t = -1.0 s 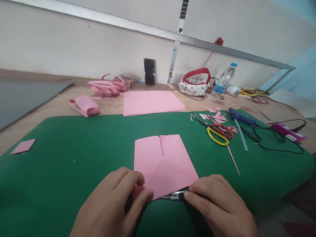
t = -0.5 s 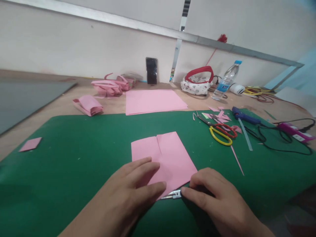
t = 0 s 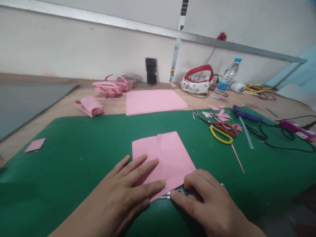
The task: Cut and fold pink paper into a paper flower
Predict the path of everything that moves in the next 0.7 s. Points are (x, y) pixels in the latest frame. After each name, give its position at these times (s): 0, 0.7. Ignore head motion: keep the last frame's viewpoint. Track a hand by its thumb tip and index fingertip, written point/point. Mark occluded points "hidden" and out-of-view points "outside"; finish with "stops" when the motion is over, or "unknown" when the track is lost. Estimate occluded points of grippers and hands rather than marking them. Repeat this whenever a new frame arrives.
metal utility knife: (178, 193) (172, 196)
right hand: (184, 193)/(177, 199) (172, 200)/(172, 207)

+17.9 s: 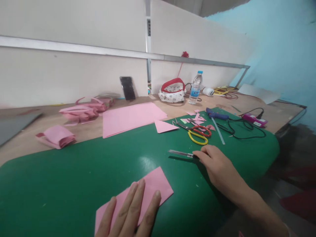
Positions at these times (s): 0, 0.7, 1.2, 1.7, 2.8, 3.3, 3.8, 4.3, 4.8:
folded pink paper: hidden hidden (138, 163) (127, 168) (128, 169) (140, 164) (137, 165) (135, 165) (130, 170)
metal utility knife: (188, 155) (185, 188) (167, 162) (164, 165) (161, 170) (156, 172) (152, 174) (140, 180) (136, 182)
right hand: (204, 158)/(194, 155) (198, 190)/(188, 187) (181, 161)/(169, 164) (180, 167)/(167, 168) (177, 176)/(158, 175) (166, 180)/(152, 177) (165, 181)/(152, 179) (152, 189)/(141, 184) (146, 190)/(145, 185)

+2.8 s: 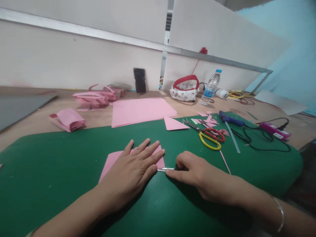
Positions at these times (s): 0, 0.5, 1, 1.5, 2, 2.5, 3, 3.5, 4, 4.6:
folded pink paper: (134, 163) (147, 161) (144, 161) (143, 161) (136, 165) (135, 165) (129, 167) (123, 171) (120, 172) (120, 170)
metal utility knife: (169, 170) (163, 172) (159, 172) (146, 177) (142, 179) (132, 183) (127, 185) (123, 187) (125, 186) (133, 182)
left hand: (159, 167)/(165, 152) (148, 162)/(156, 160) (136, 177)/(151, 164) (135, 177)/(151, 164) (118, 180)/(135, 165) (118, 181)/(135, 165) (110, 180)/(126, 174) (106, 173)/(109, 181) (105, 184)/(103, 182) (108, 185)/(99, 190)
right hand: (186, 180)/(165, 175) (174, 183)/(158, 176) (173, 183)/(158, 178) (158, 190)/(147, 182) (152, 189)/(151, 184) (141, 190)/(141, 187) (136, 195)/(139, 190) (128, 195)/(139, 192) (131, 187)/(141, 190) (145, 188)/(136, 186)

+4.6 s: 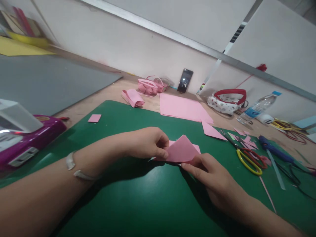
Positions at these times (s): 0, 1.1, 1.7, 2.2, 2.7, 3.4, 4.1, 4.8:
folded pink paper: (179, 151) (184, 153) (183, 158) (182, 159) (185, 160) (185, 163) (181, 163) (180, 162)
metal utility knife: (179, 165) (202, 172) (197, 177) (192, 175) (190, 175) (187, 178) (189, 182) (172, 180)
left hand: (169, 157)/(162, 159) (172, 154)/(165, 156) (172, 158)/(163, 157) (170, 164)/(181, 143) (176, 167)/(176, 168) (171, 167)/(172, 170) (163, 167)/(174, 172) (164, 167)/(173, 172)
right hand: (191, 174)/(180, 169) (219, 178)/(205, 172) (213, 194)/(202, 182) (206, 185)/(195, 177) (206, 183)/(193, 174) (197, 180)/(200, 190) (199, 183)/(202, 192) (182, 183)/(184, 192)

